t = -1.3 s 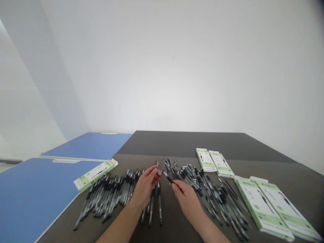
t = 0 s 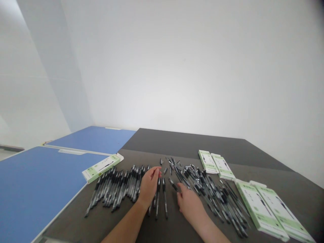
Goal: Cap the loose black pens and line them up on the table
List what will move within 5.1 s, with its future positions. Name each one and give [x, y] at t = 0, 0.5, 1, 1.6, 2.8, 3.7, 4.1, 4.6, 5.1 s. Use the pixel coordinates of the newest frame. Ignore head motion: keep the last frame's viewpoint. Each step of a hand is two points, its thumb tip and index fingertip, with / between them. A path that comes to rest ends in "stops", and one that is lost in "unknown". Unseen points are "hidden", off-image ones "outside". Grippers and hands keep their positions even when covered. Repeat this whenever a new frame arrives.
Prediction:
black gel pen: [177, 191] [168, 200] stops
black gel pen: hidden hidden hidden [203, 197] [180, 182] [182, 190] [182, 190] [182, 190] [194, 180]
left hand: [159, 170]/[162, 169] [160, 171]/[163, 170] [162, 172]/[164, 171] [162, 172]/[165, 171] [163, 173]/[165, 172] [153, 166]/[155, 166] [155, 167]/[156, 168] [158, 168]/[160, 168] [176, 184]/[179, 182]
right hand: [180, 193]/[177, 186] [174, 189]/[174, 191] [212, 190]/[213, 195] [209, 197]/[210, 202] [185, 185]/[183, 187] [178, 187]/[176, 195] [178, 188]/[176, 195] [178, 188]/[176, 194] [195, 172]/[188, 175]

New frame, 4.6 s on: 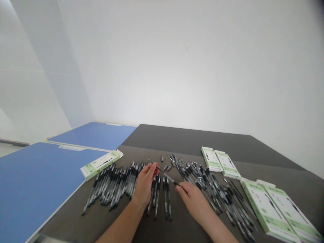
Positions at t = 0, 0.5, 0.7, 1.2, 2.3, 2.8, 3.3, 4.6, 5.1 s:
black gel pen: [183, 189] [198, 180] [203, 178] [194, 178] [181, 188] [178, 191] [178, 191] [188, 179] [182, 186]
small silver pen tip: [194, 200] [194, 200] [193, 200] [171, 172] [170, 182] [168, 181] hidden hidden hidden
left hand: [158, 166]/[159, 166] [177, 183]/[180, 181] [193, 201]/[195, 199] [173, 175]/[175, 174] [170, 183]/[170, 181] [168, 181]/[172, 181] [170, 181]/[173, 183] [169, 163]/[168, 161] [163, 170]/[162, 169]
right hand: [179, 187]/[177, 193] [197, 171]/[190, 173] [200, 169]/[193, 170] [191, 174]/[186, 178] [175, 188]/[171, 188] [175, 186]/[171, 195] [170, 191]/[170, 192] [184, 175]/[182, 183] [176, 185]/[174, 190]

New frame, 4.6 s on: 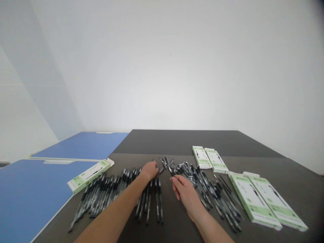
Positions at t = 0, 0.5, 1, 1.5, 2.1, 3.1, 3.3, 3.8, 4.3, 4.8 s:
black gel pen: [175, 180] [170, 188] [170, 188] [172, 187] [162, 195] [165, 202] stops
black gel pen: hidden hidden hidden hidden hidden hidden hidden hidden [182, 177] [174, 197]
thin pen refill: hidden hidden hidden hidden hidden [172, 175] [171, 187] [159, 186] [159, 184] [148, 176]
clear pen cap: [157, 167] [152, 174] [160, 181] hidden hidden hidden hidden hidden hidden hidden
left hand: [161, 166]/[160, 165] [153, 174]/[152, 173] [160, 181]/[162, 178] [150, 177]/[153, 172] [149, 177]/[154, 174] [152, 178]/[156, 175] [159, 181]/[163, 182] [155, 177]/[158, 179] [153, 177]/[157, 179] [141, 172]/[144, 172]
right hand: [173, 177]/[172, 185] [166, 188]/[164, 192] [166, 189]/[167, 197] [172, 185]/[171, 194] [165, 187]/[167, 191] [177, 181]/[177, 181] [175, 190]/[174, 193] [193, 173]/[192, 176] [183, 176]/[184, 178] [173, 197]/[172, 202]

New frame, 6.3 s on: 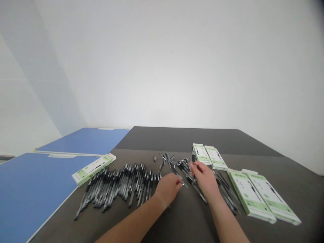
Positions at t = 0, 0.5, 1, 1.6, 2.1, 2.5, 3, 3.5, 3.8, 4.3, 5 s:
black gel pen: [195, 169] [191, 170] [174, 185] [172, 183] [170, 186] [169, 185] [169, 190] [169, 185] [168, 190] [175, 177] [176, 177]
small silver pen tip: [182, 183] [180, 179] [158, 173] [160, 178] hidden hidden hidden hidden hidden hidden hidden
left hand: [181, 184]/[181, 185] [180, 179]/[181, 179] [156, 175]/[157, 173] [161, 179]/[161, 177] [160, 177]/[164, 178] [159, 176]/[164, 178] [159, 176]/[164, 179] [160, 176]/[164, 178] [160, 176]/[165, 180] [162, 165]/[163, 164] [160, 162]/[160, 159]
right hand: [191, 164]/[190, 167] [188, 167]/[186, 171] [171, 186]/[172, 192] [173, 185]/[168, 186] [166, 187]/[164, 185] [165, 188]/[165, 191] [166, 184]/[163, 190] [164, 187]/[165, 190] [166, 185]/[163, 193] [172, 175]/[170, 183] [174, 175]/[171, 182]

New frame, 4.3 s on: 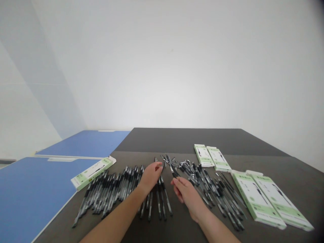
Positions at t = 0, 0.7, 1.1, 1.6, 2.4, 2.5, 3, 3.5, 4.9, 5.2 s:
black gel pen: [177, 180] [179, 180] [174, 189] [172, 190] [174, 190] [174, 190] [170, 190] [166, 191] [163, 195] [163, 199]
clear pen cap: [162, 166] [160, 164] [159, 178] [162, 182] hidden hidden hidden hidden hidden hidden
left hand: [163, 168]/[164, 166] [161, 165]/[161, 162] [155, 176]/[155, 174] [164, 181]/[164, 180] [157, 181]/[160, 174] [157, 181]/[160, 175] [157, 181]/[161, 176] [160, 178]/[163, 175] [155, 176]/[158, 172] [155, 176]/[158, 173]
right hand: [174, 179]/[172, 187] [175, 178]/[173, 185] [169, 189]/[170, 198] [169, 189]/[170, 199] [177, 189]/[178, 192] [178, 189]/[178, 191] [174, 188]/[174, 191] [171, 191]/[168, 191] [167, 190]/[167, 189] [193, 180]/[195, 184]

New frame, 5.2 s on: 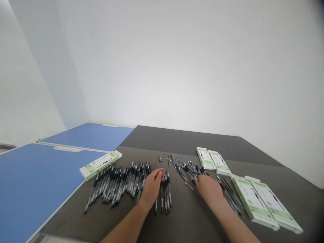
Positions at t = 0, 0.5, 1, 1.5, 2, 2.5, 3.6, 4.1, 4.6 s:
black gel pen: [196, 180] [186, 191] [174, 187] [171, 185] [174, 188] [175, 180] [174, 192] [174, 192] [192, 171]
thin pen refill: hidden hidden hidden [186, 179] [170, 177] [167, 177] [155, 169] [157, 168] hidden
left hand: [162, 172]/[164, 170] [170, 178]/[173, 180] [174, 180]/[175, 181] [170, 178]/[171, 179] [171, 180]/[174, 175] [169, 176]/[171, 173] [156, 169]/[156, 163] [162, 172]/[163, 167] [165, 172]/[166, 166]
right hand: [197, 179]/[198, 183] [189, 187]/[187, 192] [184, 182]/[184, 188] [194, 185]/[192, 187] [177, 190]/[179, 195] [175, 186]/[176, 196] [175, 195]/[175, 201] [175, 195]/[174, 200] [189, 172]/[186, 176]

